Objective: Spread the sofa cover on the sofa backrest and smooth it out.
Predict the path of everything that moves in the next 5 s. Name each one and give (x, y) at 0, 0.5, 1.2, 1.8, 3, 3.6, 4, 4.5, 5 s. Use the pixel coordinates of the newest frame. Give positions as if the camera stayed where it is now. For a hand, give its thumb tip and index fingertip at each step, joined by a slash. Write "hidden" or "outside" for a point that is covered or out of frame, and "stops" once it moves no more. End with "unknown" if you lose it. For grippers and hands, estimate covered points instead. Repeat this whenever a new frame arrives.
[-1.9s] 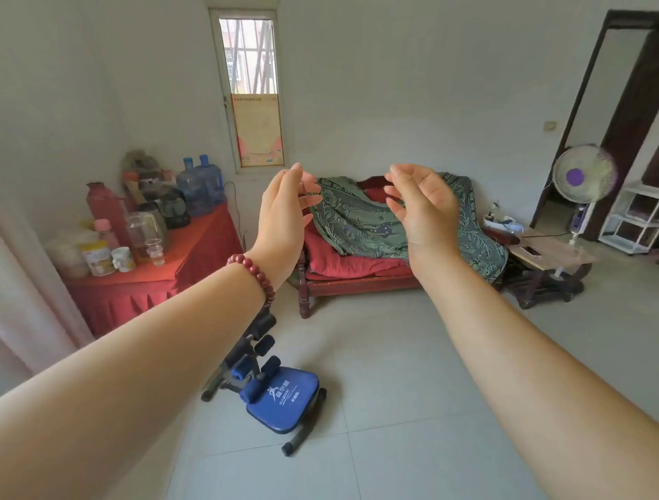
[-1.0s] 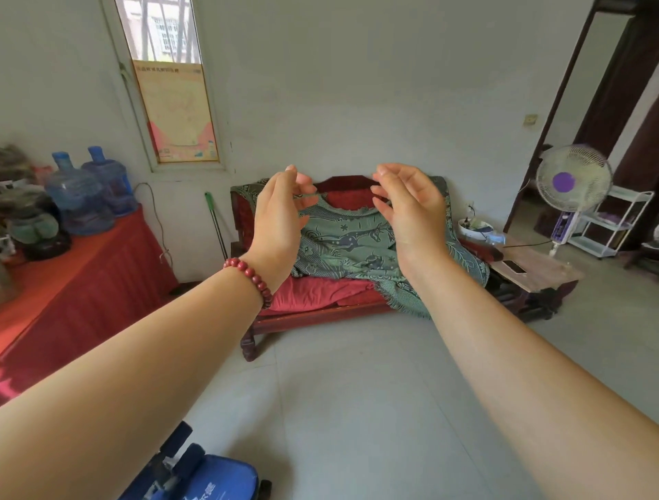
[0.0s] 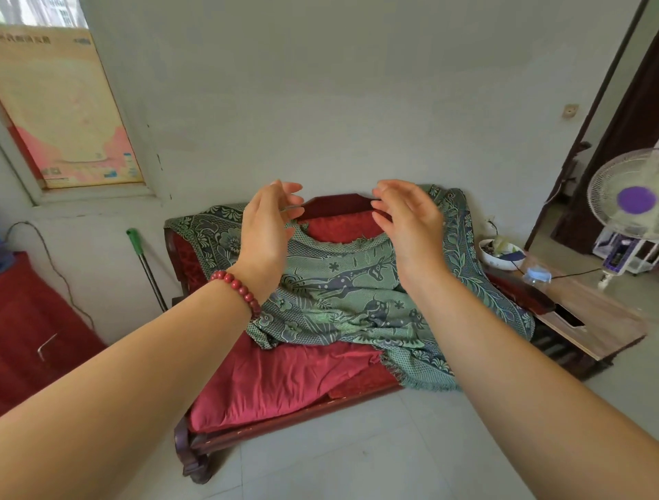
green patterned sofa cover: (355, 299) (355, 299) (355, 299) (355, 299) (306, 306) (302, 290) (286, 280) (289, 285) (313, 290)
left hand: (278, 185)/(303, 187) (291, 151)/(303, 152) (274, 141)/(282, 143) (282, 165)/(285, 164) (270, 211)/(269, 201) (257, 194)/(255, 194) (229, 192)/(229, 190) (256, 197)/(257, 193) (278, 197)/(279, 195)
right hand: (377, 186)/(380, 185) (345, 148)/(346, 148) (309, 143)/(309, 143) (302, 166)/(302, 165) (285, 216)/(288, 215) (284, 198)/(284, 202) (257, 191)/(256, 195) (264, 202)/(258, 196) (301, 200)/(297, 197)

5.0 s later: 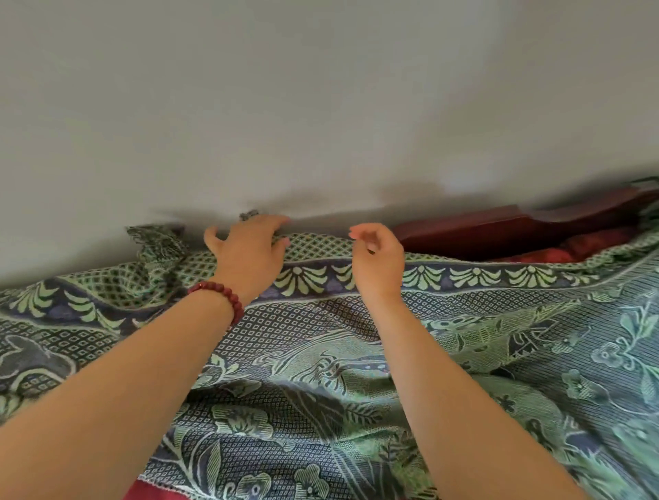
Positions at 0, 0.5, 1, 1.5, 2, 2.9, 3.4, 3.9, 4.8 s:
green patterned sofa cover: (350, 376) (388, 375) (387, 376) (390, 378) (400, 373) (431, 359) (416, 353) (417, 352) (390, 359)
left hand: (285, 232)/(288, 214) (353, 246)/(353, 230) (339, 240)/(357, 242) (366, 238)/(365, 241) (357, 219)/(355, 215) (354, 199)/(352, 198) (362, 221)/(337, 192) (395, 221)/(375, 211) (526, 204)/(517, 193)
right hand: (360, 243)/(350, 233) (425, 249)/(411, 244) (409, 284)/(391, 263) (444, 227)/(435, 221) (443, 230)/(433, 233) (478, 162)/(465, 171) (435, 186)/(427, 183) (430, 199)/(423, 195) (568, 200)/(556, 194)

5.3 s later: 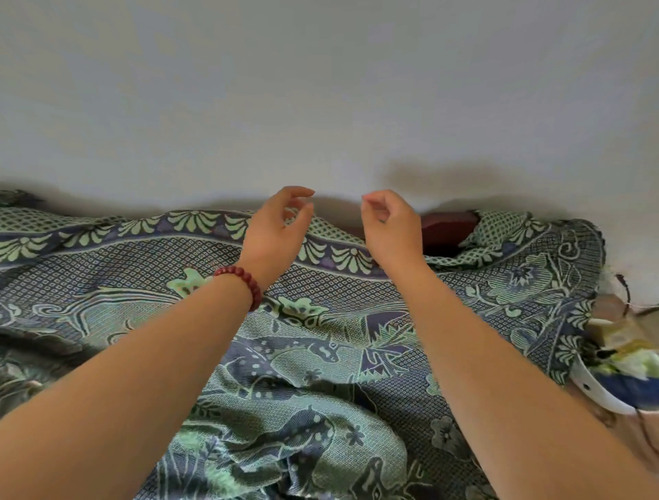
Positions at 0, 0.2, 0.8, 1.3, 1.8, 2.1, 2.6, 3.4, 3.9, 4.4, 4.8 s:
green patterned sofa cover: (304, 371) (304, 371) (304, 371) (315, 375) (318, 381) (319, 379) (325, 367) (324, 368) (328, 358) (323, 369) (302, 375)
left hand: (310, 202)/(313, 192) (347, 205)/(346, 194) (353, 240)/(366, 220) (352, 232)/(353, 234) (361, 250)/(358, 250) (367, 260)/(363, 265) (359, 189)/(358, 186) (326, 212)/(319, 193) (317, 167)/(312, 171) (330, 207)/(318, 203) (335, 194)/(326, 189)
right hand: (365, 201)/(361, 200) (395, 200)/(388, 199) (407, 244)/(398, 249) (393, 244)/(407, 258) (386, 269)/(375, 268) (382, 270)/(407, 274) (404, 193)/(410, 195) (409, 208)/(418, 192) (412, 180)/(412, 186) (392, 205)/(396, 215) (392, 200)/(393, 203)

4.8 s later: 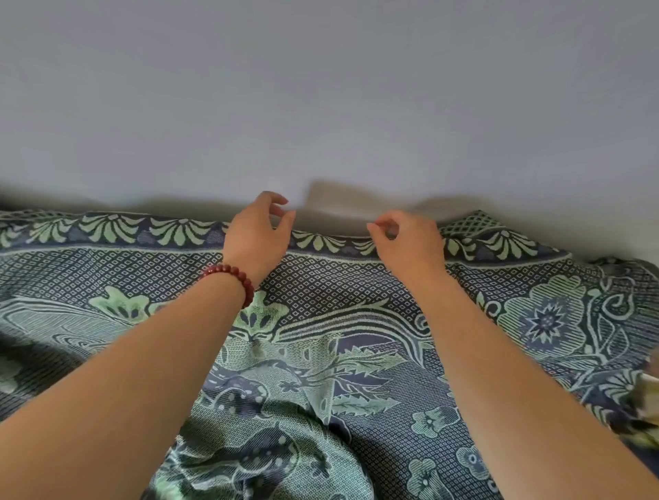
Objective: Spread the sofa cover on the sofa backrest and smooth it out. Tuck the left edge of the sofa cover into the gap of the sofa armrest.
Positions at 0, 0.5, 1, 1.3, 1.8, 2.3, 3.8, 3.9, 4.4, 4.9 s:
left hand: (291, 208)/(284, 199) (308, 230)/(299, 225) (301, 404)/(307, 386) outside unknown
right hand: (369, 221)/(374, 223) (367, 248)/(374, 237) (371, 391)/(383, 365) outside outside unknown

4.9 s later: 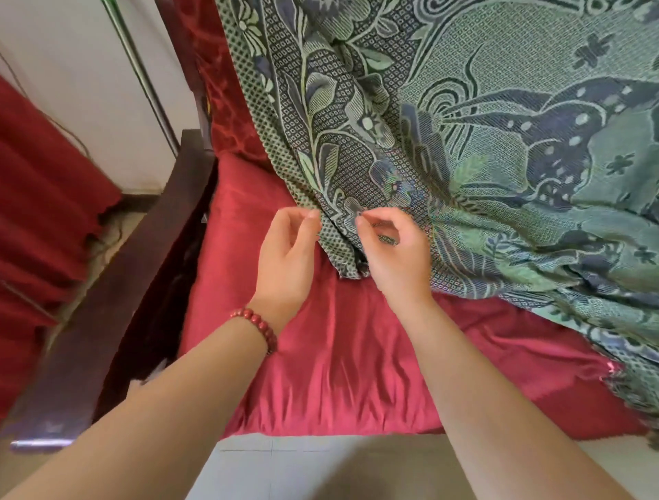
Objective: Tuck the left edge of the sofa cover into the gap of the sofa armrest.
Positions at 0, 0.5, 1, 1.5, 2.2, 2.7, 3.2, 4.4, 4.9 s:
green patterned sofa cover: (520, 170) (520, 170) (503, 162) (509, 163) (480, 187) (476, 193) (493, 205) (534, 214) (527, 226)
left hand: (315, 210)/(321, 218) (340, 254)/(335, 250) (353, 271)/(347, 270) (290, 243)/(288, 250) (184, 236)/(193, 252) (255, 285)/(226, 249) (230, 287)/(229, 262) (198, 310)/(186, 265) (220, 345)/(204, 300)
right hand: (359, 218)/(363, 217) (365, 256)/(366, 251) (358, 271)/(359, 270) (339, 290)/(347, 272) (274, 337)/(278, 337) (302, 316)/(306, 312) (309, 328)/(318, 324) (268, 440)/(273, 424) (274, 431)/(271, 439)

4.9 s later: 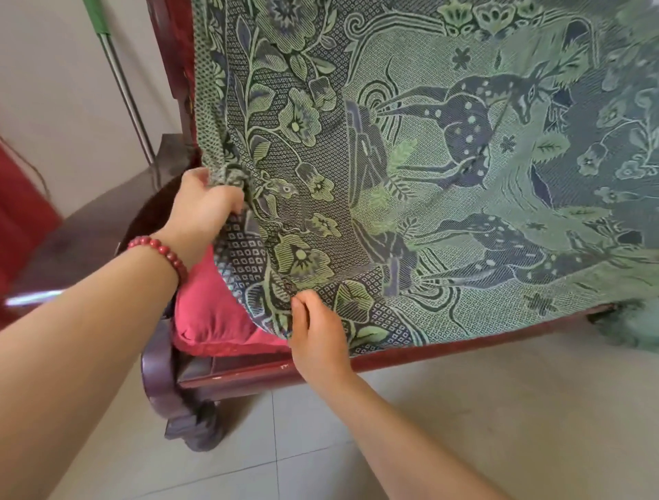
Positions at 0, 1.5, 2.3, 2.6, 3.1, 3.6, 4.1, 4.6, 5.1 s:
green patterned sofa cover: (458, 170) (448, 164) (445, 172) (442, 172) (447, 168) (448, 182) (454, 206) (451, 195) (438, 199)
left hand: (241, 201)/(220, 174) (243, 215)/(245, 214) (214, 170)/(208, 175) (228, 160)/(230, 163) (200, 160)/(180, 164) (212, 184)/(183, 178) (217, 195)/(178, 176) (232, 252)/(215, 244) (183, 248)/(156, 235)
right hand: (297, 297)/(294, 312) (278, 253)/(284, 266) (280, 284)/(293, 271) (285, 257)/(306, 254) (245, 293)/(251, 313) (251, 287)/(257, 306) (244, 289)/(252, 303) (228, 333)/(231, 329) (123, 400)/(151, 407)

